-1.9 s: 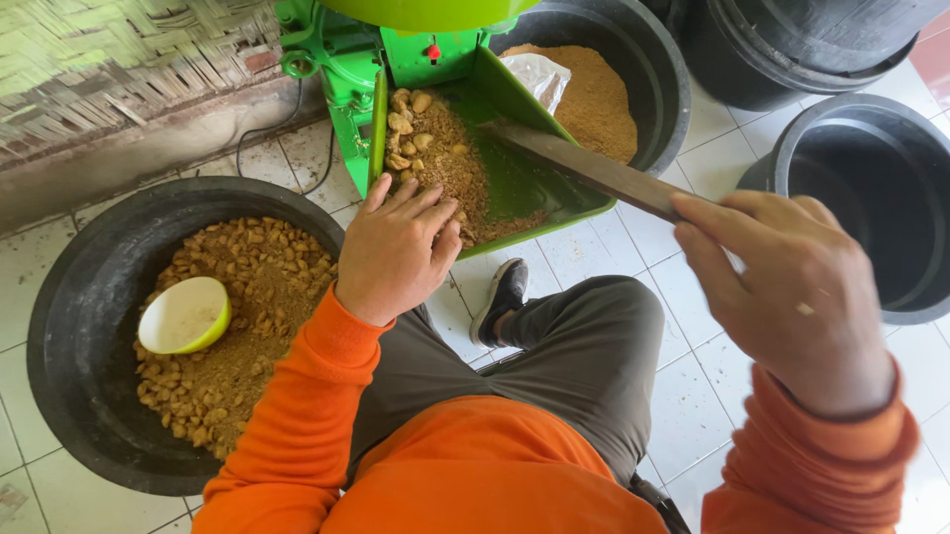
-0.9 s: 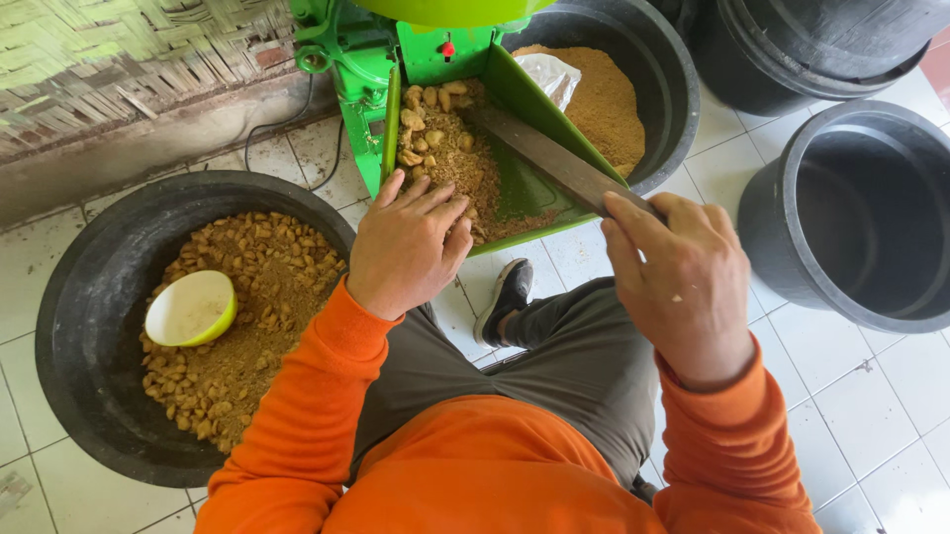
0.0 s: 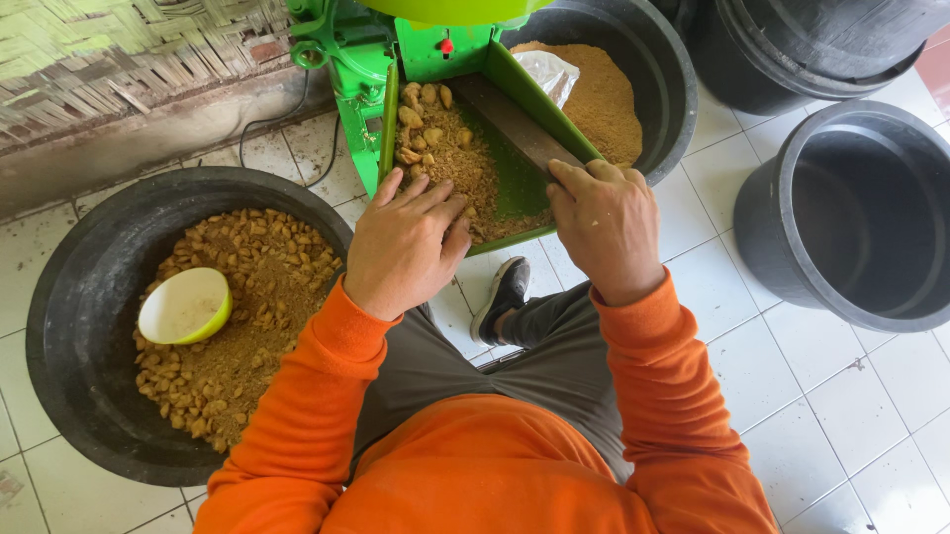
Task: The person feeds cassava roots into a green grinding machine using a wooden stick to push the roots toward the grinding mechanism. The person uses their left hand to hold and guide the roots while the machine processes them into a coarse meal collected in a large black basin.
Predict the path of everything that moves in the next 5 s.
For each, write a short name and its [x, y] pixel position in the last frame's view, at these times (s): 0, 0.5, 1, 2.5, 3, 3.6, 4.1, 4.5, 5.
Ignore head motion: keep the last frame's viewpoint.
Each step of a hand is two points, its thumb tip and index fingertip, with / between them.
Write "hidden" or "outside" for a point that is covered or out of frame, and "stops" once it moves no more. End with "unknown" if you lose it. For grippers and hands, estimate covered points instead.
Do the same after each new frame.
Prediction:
flat wooden stick: [520, 129] [520, 128] [623, 196] [567, 161] [545, 141] [532, 142] [510, 125] [559, 151] [582, 219]
right hand: [556, 190]/[557, 167] [558, 189]/[558, 165] [727, 283]/[730, 248] [606, 210]/[611, 178] [587, 202]/[590, 175] [562, 200]/[568, 175] [543, 185]/[545, 162] [614, 208]/[620, 183] [652, 286]/[658, 258]

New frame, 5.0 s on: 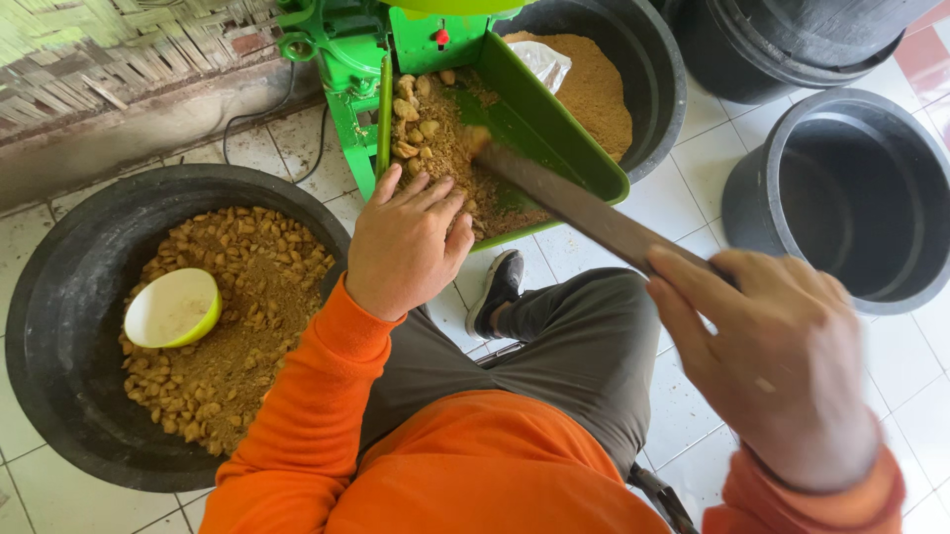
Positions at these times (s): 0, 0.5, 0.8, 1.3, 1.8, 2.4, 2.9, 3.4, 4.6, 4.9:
flat wooden stick: [586, 214] [548, 148] [525, 131] [503, 116] [571, 159] [529, 130] [500, 114] [593, 171] [528, 126] [605, 173]
right hand: [657, 280]/[663, 252] [593, 218]/[600, 192] [561, 197]/[566, 171] [534, 182]/[539, 155] [650, 224]/[654, 195] [578, 194]/[583, 172] [535, 174]/[540, 148] [673, 239]/[677, 210] [570, 179]/[575, 155] [704, 248]/[710, 217]

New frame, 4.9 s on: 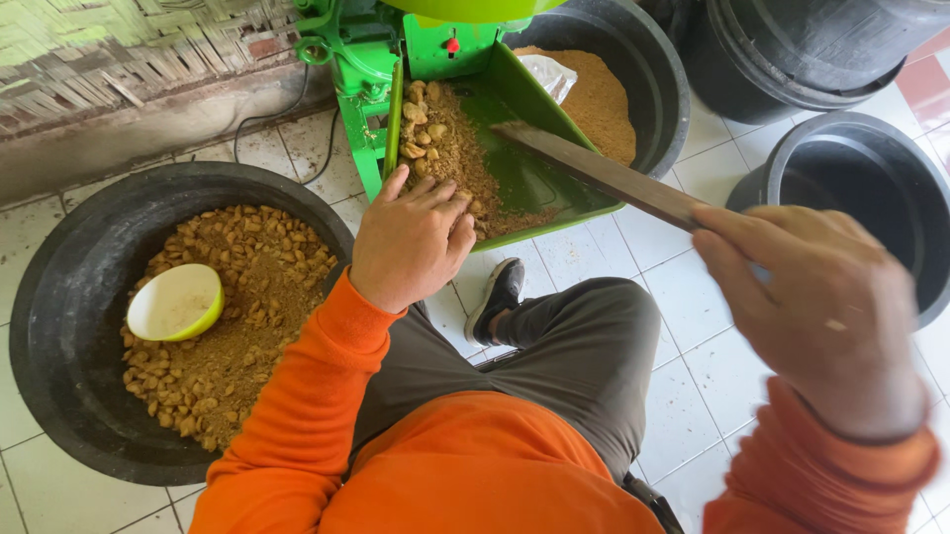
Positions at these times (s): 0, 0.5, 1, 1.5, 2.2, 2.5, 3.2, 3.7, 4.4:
flat wooden stick: [612, 177] [707, 198] [668, 242] [546, 150] [566, 148] [632, 227] [538, 144] [555, 141] [522, 130]
small heap of cassava chunks and crumbs: [441, 142] [435, 133] [453, 149] [442, 146] [444, 172] [433, 171] [436, 140] stops
left hand: [468, 221]/[463, 200] [466, 233]/[487, 227] [460, 228]/[458, 201] [474, 219]/[460, 193] [420, 117]/[408, 122] [397, 139]/[406, 119] [470, 212]/[433, 162] stops
right hand: [705, 247]/[710, 219] [865, 284]/[866, 248] [795, 310]/[790, 266] [590, 209]/[596, 187] [623, 207]/[628, 182] [732, 305]/[739, 270] [587, 204]/[590, 180] [594, 188]/[601, 163] [561, 193]/[567, 171]

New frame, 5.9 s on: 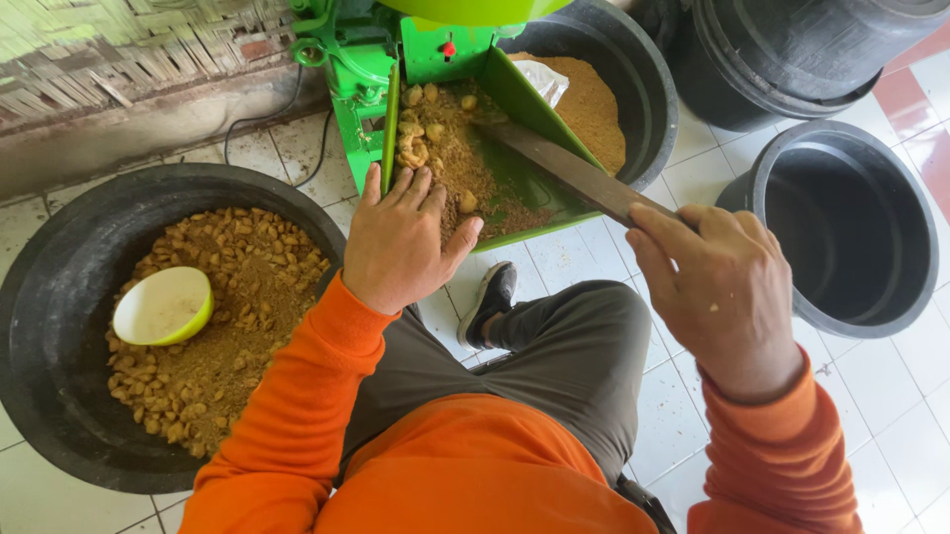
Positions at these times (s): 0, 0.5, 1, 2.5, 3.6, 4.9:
flat wooden stick: [582, 178] [535, 148] [530, 140] [662, 205] [549, 160] [596, 170]
left hand: [475, 226]/[436, 187] [476, 228]/[437, 190] [476, 229]/[440, 194] [466, 223]/[447, 195] [460, 226]/[440, 193] [503, 244]/[474, 193]
right hand: [637, 233]/[642, 210] [579, 214]/[583, 190] [570, 193]/[573, 172] [810, 246]/[804, 218] [602, 235]/[608, 212] [691, 245]/[697, 221]

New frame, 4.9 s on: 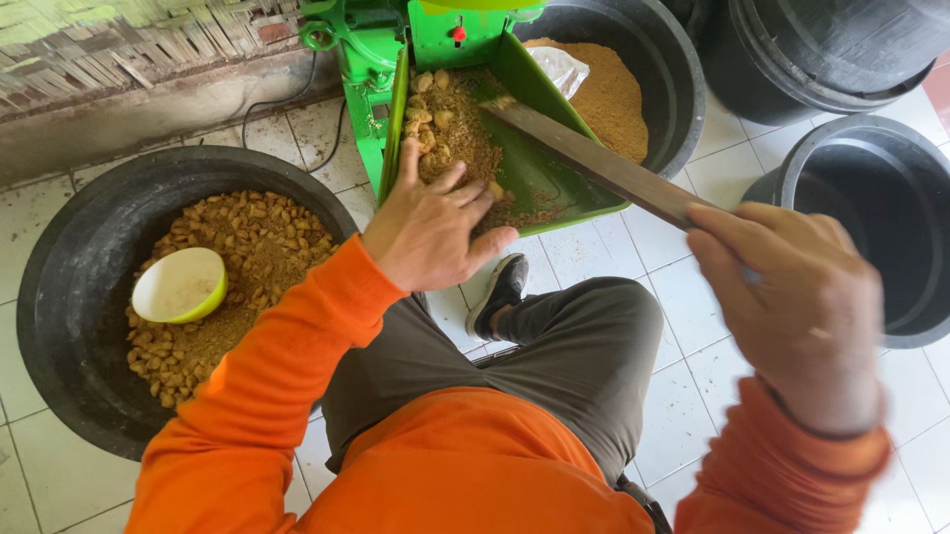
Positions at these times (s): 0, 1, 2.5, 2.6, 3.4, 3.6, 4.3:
flat wooden stick: [601, 165] [591, 174] [726, 180] [714, 185] [737, 183] [740, 202] [735, 209]
small heap of cassava chunks and crumbs: [448, 132] [453, 142] [453, 142] [453, 142] [434, 131] [433, 131] [425, 112]
left hand: [508, 238]/[481, 187] [501, 252]/[449, 190] [500, 248]/[448, 187] [501, 248]/[449, 188] [496, 227]/[518, 197] [479, 231]/[537, 223] [500, 195]/[550, 189]
right hand: [696, 242]/[703, 217] [641, 237]/[647, 216] [897, 154]/[877, 152] [882, 157]/[872, 151] [866, 433]/[865, 405] [843, 452]/[842, 425] [827, 446]/[828, 422]

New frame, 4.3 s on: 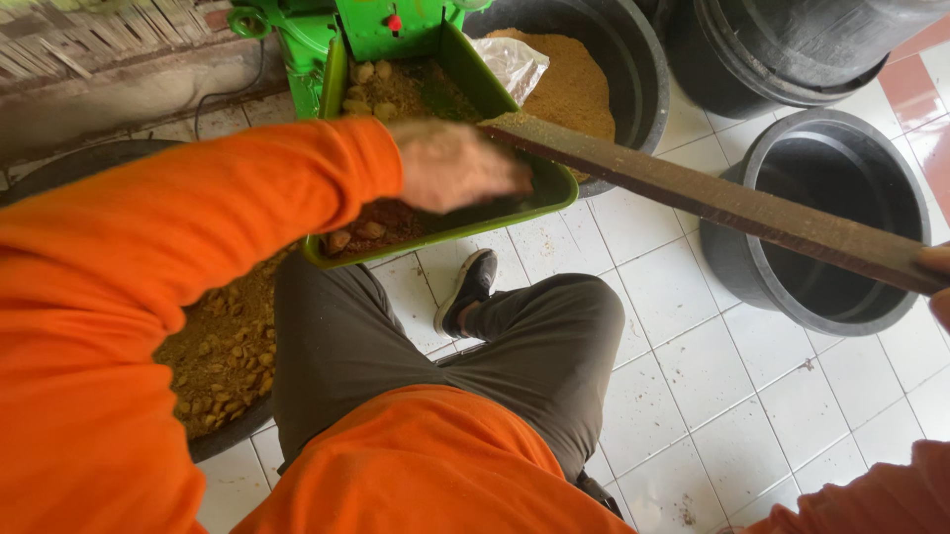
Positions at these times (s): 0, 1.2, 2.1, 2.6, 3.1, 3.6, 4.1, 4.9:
flat wooden stick: [705, 196] [584, 158] [472, 99] [568, 140] [547, 162] [485, 98] [514, 111] [521, 109]
small heap of cassava chunks and crumbs: [389, 104] [410, 127] [410, 127] [410, 127] [410, 127] [410, 127] [415, 148] [417, 121]
left hand: [470, 189]/[522, 181] [385, 163]/[400, 144] [390, 164]/[400, 144] [365, 224]/[358, 210] [401, 148]/[385, 127] [408, 136]/[385, 112] [391, 81]/[384, 84] [398, 141]/[397, 108]
right hand: [796, 426]/[797, 403] [674, 224]/[685, 202] [503, 164]/[511, 143] [652, 205]/[656, 176] [621, 229]/[626, 202] [517, 158]/[524, 136] [565, 185]/[572, 162] [569, 176]/[577, 152]

